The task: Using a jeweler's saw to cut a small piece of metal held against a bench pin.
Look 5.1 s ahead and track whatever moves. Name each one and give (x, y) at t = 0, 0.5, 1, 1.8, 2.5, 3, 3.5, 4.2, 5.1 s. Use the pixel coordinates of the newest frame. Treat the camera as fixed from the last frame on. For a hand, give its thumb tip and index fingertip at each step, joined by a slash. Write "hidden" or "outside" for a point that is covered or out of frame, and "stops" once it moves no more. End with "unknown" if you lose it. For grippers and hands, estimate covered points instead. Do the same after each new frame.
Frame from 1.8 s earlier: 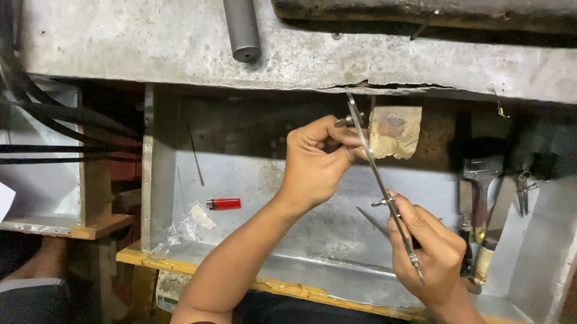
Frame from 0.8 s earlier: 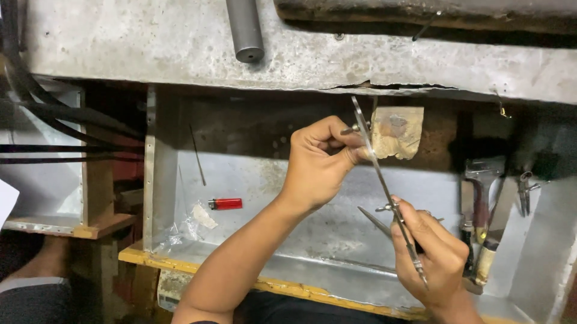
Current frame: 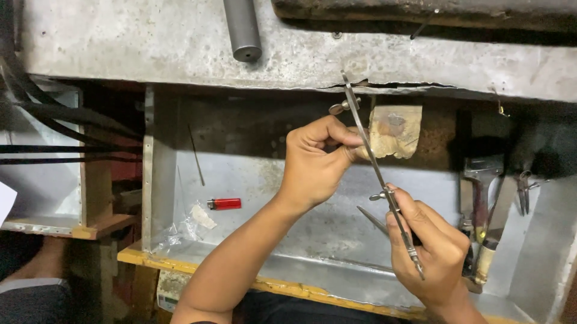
jeweler's saw: (380, 177) (377, 176) (401, 199) (417, 177) (380, 178) (382, 179) (389, 191) (389, 193) (383, 183)
right hand: (393, 213)/(396, 187) (394, 212)/(394, 187) (406, 234)/(406, 213) (406, 221)/(407, 197) (392, 215)/(396, 189) (394, 218)/(399, 192) (398, 226)/(400, 203) (400, 227)/(400, 206) (396, 218)/(398, 192)

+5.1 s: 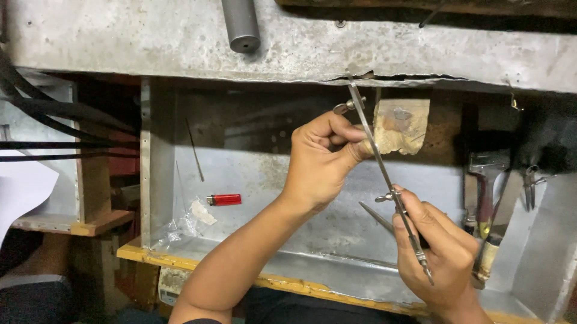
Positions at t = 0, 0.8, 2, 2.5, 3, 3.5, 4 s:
jeweler's saw: (388, 180) (410, 194) (392, 194) (388, 187) (388, 186) (386, 181) (384, 177)
right hand: (401, 216)/(403, 189) (409, 225)/(409, 202) (402, 226)/(406, 203) (400, 220)/(404, 196) (400, 218)/(399, 195) (397, 214)/(400, 190) (396, 213)/(398, 187)

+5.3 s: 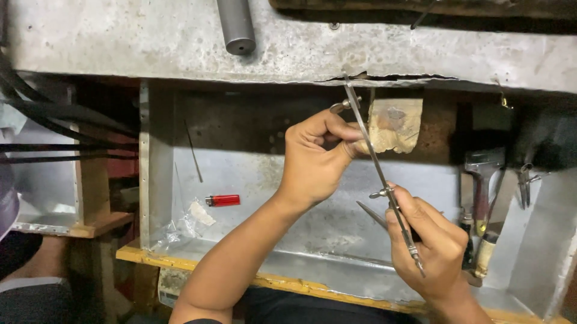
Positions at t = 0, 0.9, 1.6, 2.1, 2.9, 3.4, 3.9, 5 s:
jeweler's saw: (381, 176) (379, 179) (377, 173) (381, 181) (430, 193) (374, 172) (373, 164) (378, 164)
left hand: (369, 141)/(360, 140) (368, 143)/(353, 139) (368, 137)/(354, 140) (370, 141)/(353, 141) (361, 150)/(357, 139) (360, 145)/(354, 132) (364, 143)/(354, 136) (367, 144)/(357, 137)
right hand: (393, 211)/(393, 185) (399, 212)/(399, 189) (395, 208)/(394, 183) (398, 215)/(398, 191) (413, 222)/(412, 199) (392, 207)/(392, 182) (389, 202)/(390, 176) (388, 202)/(392, 175)

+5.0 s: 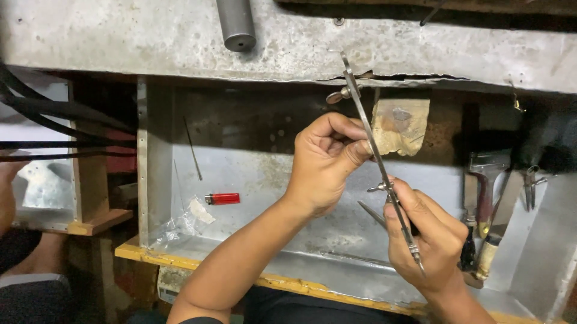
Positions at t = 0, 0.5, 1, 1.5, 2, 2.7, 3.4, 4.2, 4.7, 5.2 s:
jeweler's saw: (381, 167) (380, 166) (389, 180) (400, 171) (381, 162) (390, 179) (378, 166) (383, 178) (380, 176) (435, 190)
right hand: (392, 206)/(396, 178) (390, 206)/(398, 178) (396, 213)/(399, 190) (397, 207)/(397, 182) (390, 203)/(393, 177) (393, 211)/(394, 188) (390, 203)/(393, 179) (393, 208)/(396, 185) (395, 207)/(397, 185) (414, 218)/(409, 196)

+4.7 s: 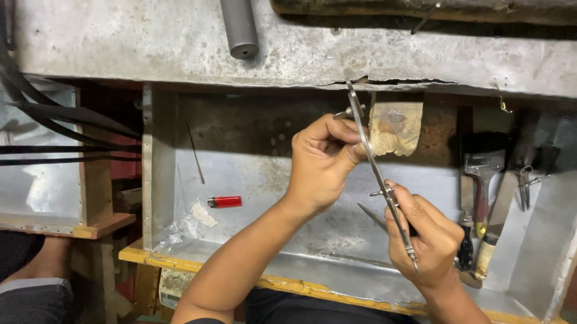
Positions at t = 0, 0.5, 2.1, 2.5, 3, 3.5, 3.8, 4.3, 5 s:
jeweler's saw: (378, 176) (430, 194) (496, 201) stops
small silver metal ring: (367, 148) (367, 147) (328, 189) (332, 186) (334, 181) (326, 185) (327, 182) (337, 169) hidden
left hand: (369, 145)/(356, 144) (367, 143)/(358, 141) (331, 203)/(335, 192) (334, 196)/(337, 198) (338, 189)/(341, 186) (329, 195)/(336, 192) (328, 192)/(335, 188) (338, 178)/(343, 176) (341, 141)/(339, 140)
right hand: (392, 206)/(394, 184) (410, 216)/(405, 194) (391, 218)/(389, 206) (389, 242)/(399, 226) (490, 186)/(482, 176) outside outside outside (473, 98)/(454, 99)

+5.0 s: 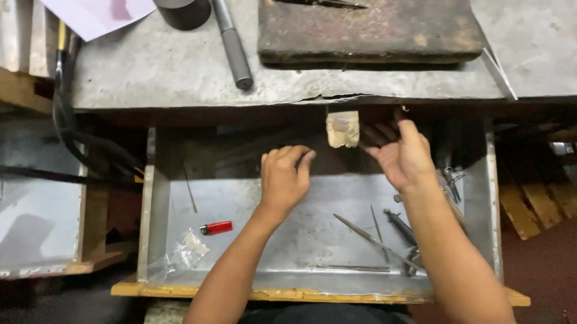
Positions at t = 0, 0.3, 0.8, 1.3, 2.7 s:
shallow tool drawer with reddish-brown front: (316, 115) (316, 113) (312, 114) (316, 176) (300, 173)
left hand: (311, 155)/(310, 155) (301, 168)/(302, 164) (191, 133)/(177, 120) (71, 161)/(103, 149) (181, 138)/(161, 166)
right hand: (393, 114)/(383, 117) (387, 94)/(380, 101) (390, 96)/(384, 105) (393, 202)/(385, 203) (383, 186)/(409, 170)

